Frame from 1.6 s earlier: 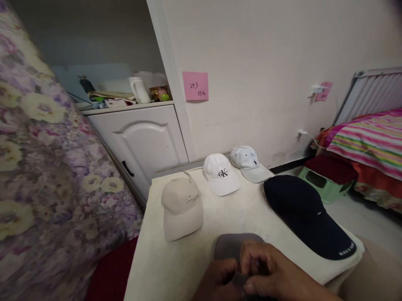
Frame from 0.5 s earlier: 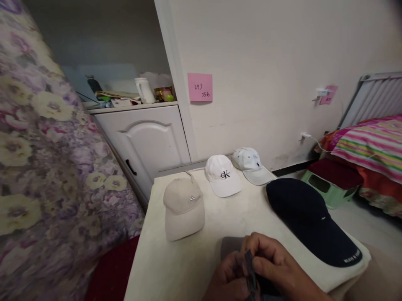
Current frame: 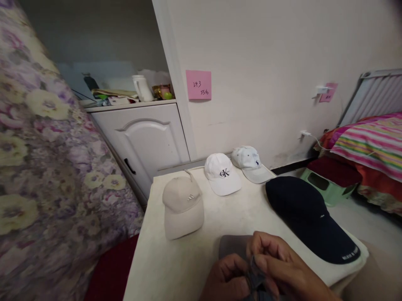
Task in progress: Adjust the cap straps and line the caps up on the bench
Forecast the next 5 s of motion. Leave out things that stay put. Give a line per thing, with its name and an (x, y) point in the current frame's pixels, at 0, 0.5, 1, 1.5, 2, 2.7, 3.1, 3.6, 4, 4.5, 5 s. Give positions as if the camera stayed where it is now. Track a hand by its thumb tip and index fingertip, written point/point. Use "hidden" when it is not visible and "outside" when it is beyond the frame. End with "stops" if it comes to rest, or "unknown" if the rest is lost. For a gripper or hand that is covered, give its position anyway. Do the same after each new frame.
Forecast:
left hand: (257, 283)/(256, 285) (257, 289)/(250, 286) (259, 285)/(249, 283) (258, 287)/(249, 282) (261, 289)/(249, 280) (263, 289)/(252, 281) (265, 291)/(254, 284) (263, 288)/(265, 282) (248, 278)/(247, 277) (239, 276)/(238, 287) (237, 275)/(230, 282)
right hand: (255, 261)/(258, 268) (259, 277)/(266, 275) (260, 276)/(267, 272) (263, 276)/(267, 275) (267, 280)/(266, 275) (269, 280)/(267, 283) (265, 280)/(262, 286) outside/(246, 286) outside/(247, 281) (250, 292)/(240, 272) (252, 282)/(243, 269)

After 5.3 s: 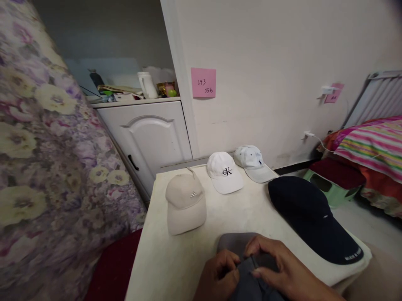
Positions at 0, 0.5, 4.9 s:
dark gray baseball cap: (248, 272) (250, 272) (237, 248)
left hand: (241, 271)/(232, 279) (249, 278)/(244, 289) (213, 251)/(208, 234)
right hand: (254, 275)/(250, 265) (259, 294)/(243, 265) (246, 214)/(233, 222)

